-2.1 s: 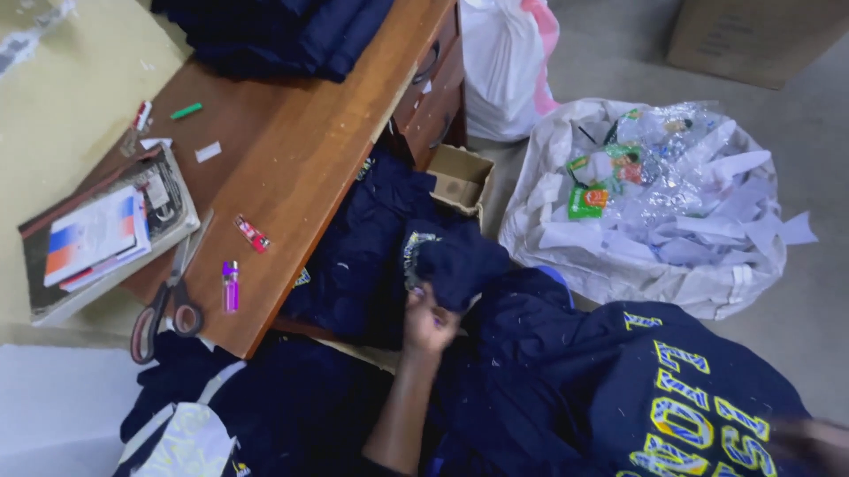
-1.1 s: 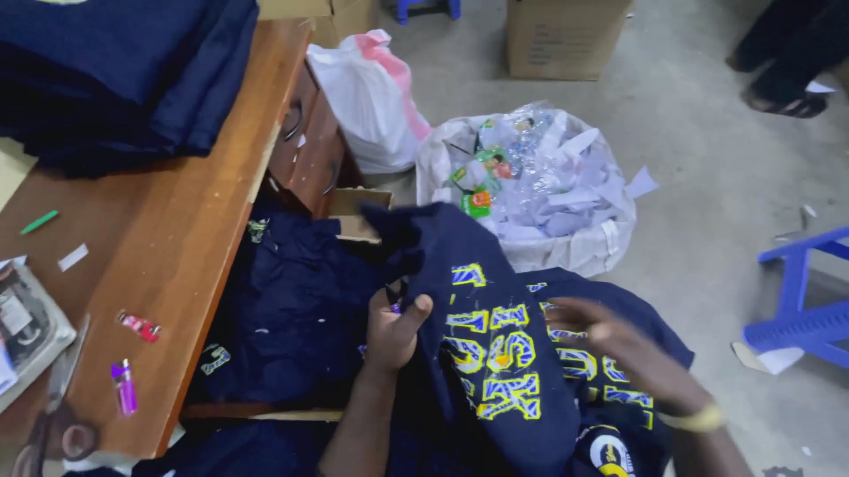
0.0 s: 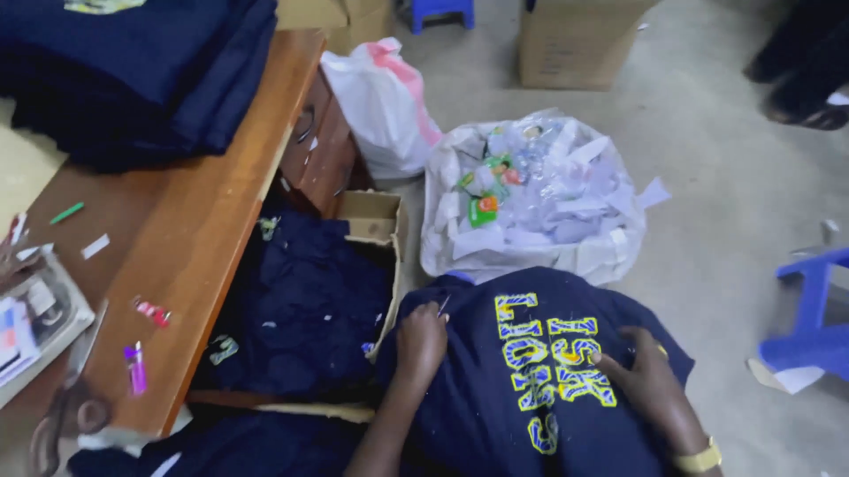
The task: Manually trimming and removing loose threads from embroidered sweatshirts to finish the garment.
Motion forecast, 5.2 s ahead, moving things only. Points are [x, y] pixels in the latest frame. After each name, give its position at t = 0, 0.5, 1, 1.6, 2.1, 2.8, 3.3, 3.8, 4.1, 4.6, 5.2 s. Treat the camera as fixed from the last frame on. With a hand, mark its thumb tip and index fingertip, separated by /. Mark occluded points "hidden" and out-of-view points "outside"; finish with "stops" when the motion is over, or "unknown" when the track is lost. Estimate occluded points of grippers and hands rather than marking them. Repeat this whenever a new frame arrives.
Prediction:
navy sweatshirt with ISK LIONS embroidery: [537, 371] [494, 375] [508, 379] [512, 374] [514, 378] [518, 376] [520, 378] [522, 382] [521, 380] [525, 375] [521, 371]
purple thread snips: [440, 310] outside [454, 348] [492, 382] [495, 382] [509, 385] [508, 383] [513, 384] [503, 381] [516, 388] [512, 393]
left hand: [440, 311]/[437, 316] outside/[587, 476] [471, 345]/[478, 324] [501, 382]/[501, 357] [500, 381]/[507, 365] [514, 393]/[515, 368] [514, 386]/[520, 364] [509, 386]/[522, 372] [514, 391]/[520, 370] [506, 390]/[532, 380] [530, 395]/[538, 379]
right hand: [598, 354]/[627, 333] [559, 371]/[554, 354] [560, 380]/[542, 359] [584, 383]/[561, 375] [586, 389]/[565, 380] [569, 403]/[550, 383] [572, 404]/[545, 390] [571, 411]/[546, 395] [568, 414]/[549, 393] [566, 415]/[545, 396] [559, 417]/[547, 409]

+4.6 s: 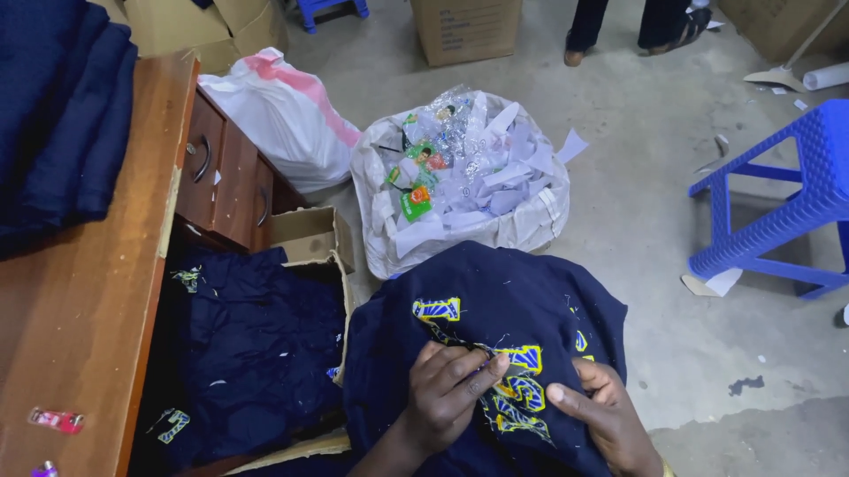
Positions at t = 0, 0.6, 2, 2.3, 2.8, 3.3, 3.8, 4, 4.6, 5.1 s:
purple thread snips: [488, 370] [485, 374] [479, 388] [481, 379] [483, 377] [486, 368] [510, 369] [514, 382] [508, 366] [501, 363]
left hand: [479, 372]/[503, 360] [505, 373]/[509, 358] [499, 386]/[501, 367] [501, 388]/[501, 364] [499, 383]/[505, 358] [478, 377]/[505, 357] [511, 380]/[510, 354] [525, 390]/[521, 362] [500, 367]/[511, 350] [497, 367]/[521, 355]
right hand: [543, 387]/[523, 370] [536, 390]/[525, 384] [542, 388]/[522, 369] [545, 391]/[526, 374] [546, 393]/[529, 384] [549, 388]/[529, 376] [558, 353]/[543, 359] [556, 360]/[539, 365] [558, 361]/[542, 370] [556, 366]/[544, 379]

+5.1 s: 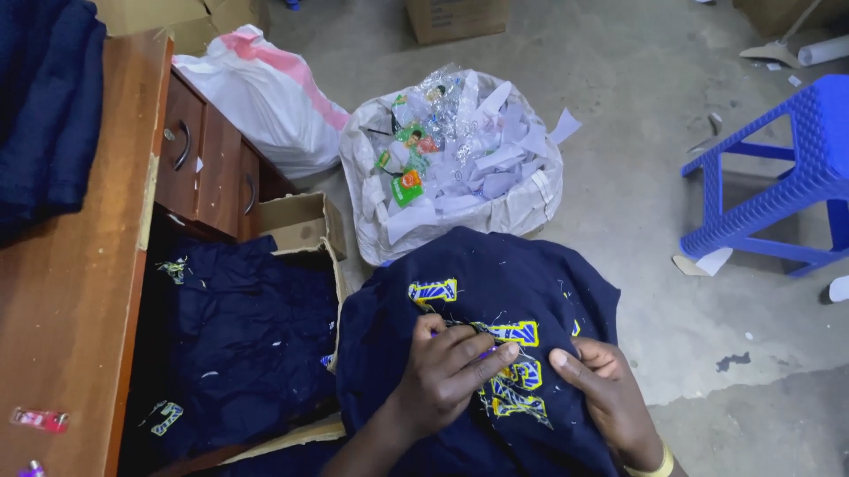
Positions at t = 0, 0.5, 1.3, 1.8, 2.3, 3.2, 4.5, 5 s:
navy sweatshirt with ISK LIONS embroidery: [491, 335] [490, 332] [491, 349] [495, 355] [489, 357] [481, 368] [489, 347] [489, 351]
purple thread snips: [494, 355] [484, 355] [458, 343] [462, 348] [447, 337] [443, 331] [440, 349] [441, 352]
left hand: [490, 359]/[514, 346] [489, 361]/[505, 347] [473, 344]/[471, 326] [468, 355]/[479, 339] [436, 343]/[467, 338] [436, 338]/[465, 351] [457, 353]/[460, 332] [449, 351]/[463, 337]
right hand: [550, 355]/[538, 368] [556, 349]/[534, 347] [570, 383]/[552, 350] [574, 379]/[539, 331] [568, 383]/[528, 337] [560, 378]/[524, 331] [574, 350]/[543, 318] [573, 363]/[537, 327]

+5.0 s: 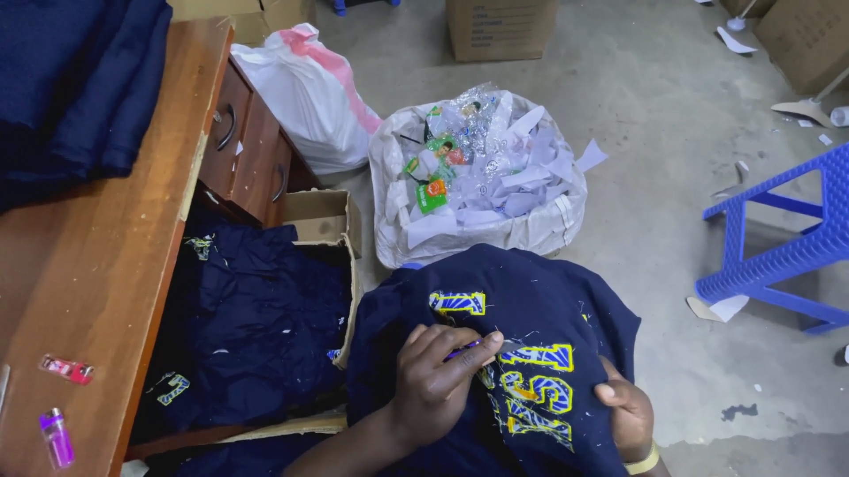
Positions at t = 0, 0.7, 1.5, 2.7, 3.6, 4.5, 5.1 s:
purple thread snips: [474, 347] [482, 351] [491, 346] [490, 344] [497, 350] [501, 371] [498, 354]
left hand: [480, 348]/[498, 335] [495, 355]/[506, 339] [501, 346]/[516, 336] [495, 352]/[513, 338] [507, 352]/[518, 341] [518, 377]/[524, 358] [502, 357]/[521, 348]
right hand: [594, 378]/[559, 340] [590, 396]/[576, 371] [577, 390]/[548, 382] [570, 400]/[572, 419] [569, 398]/[582, 416] [586, 371]/[573, 355] [583, 380]/[558, 348]

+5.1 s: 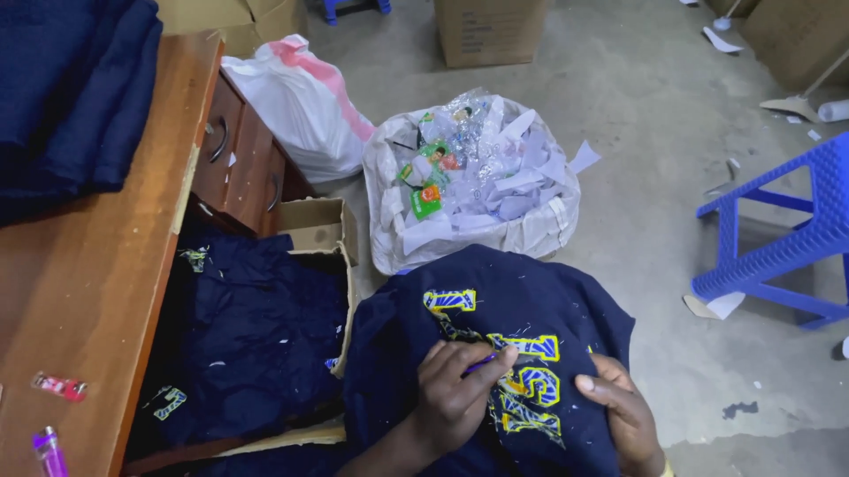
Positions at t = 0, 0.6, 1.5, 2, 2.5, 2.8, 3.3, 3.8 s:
purple thread snips: [490, 360] [489, 364] [492, 357] [482, 355] [479, 346] [491, 373] [492, 362] [487, 359]
left hand: [494, 363]/[512, 354] [492, 365]/[498, 340] [495, 368]/[497, 345] [491, 361]/[494, 345] [492, 344]/[497, 337] [497, 370]/[491, 344] [501, 366]/[498, 345] [492, 367]/[496, 350]
right hand: [576, 384]/[552, 352] [573, 372]/[560, 353] [576, 354]/[558, 346] [570, 382]/[562, 360] [571, 369]/[555, 355] [572, 370]/[556, 360] [568, 371]/[552, 358] [569, 392]/[561, 368]

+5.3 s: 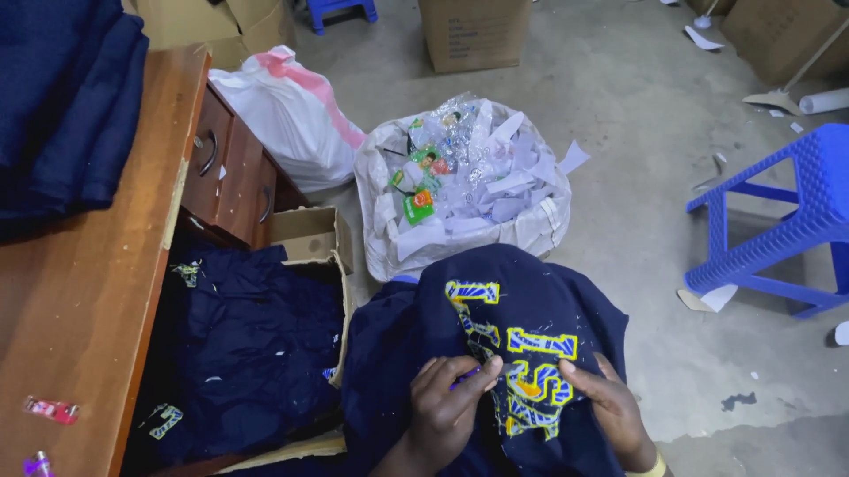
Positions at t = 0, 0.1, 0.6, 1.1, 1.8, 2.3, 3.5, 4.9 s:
purple thread snips: [483, 372] [482, 371] [481, 378] [482, 370] [502, 362] [488, 372] [489, 381] [492, 394]
left hand: [488, 374]/[498, 363] [490, 373]/[495, 356] [495, 372]/[501, 360] [494, 369]/[506, 356] [498, 369]/[508, 350] [493, 386]/[490, 360] [504, 397]/[505, 372] [505, 403]/[492, 374]
right hand: [580, 387]/[564, 368] [568, 381]/[560, 360] [560, 370]/[549, 354] [561, 378]/[559, 357] [560, 361]/[534, 347] [575, 336]/[545, 330] [577, 342]/[550, 334] [586, 341]/[548, 337]

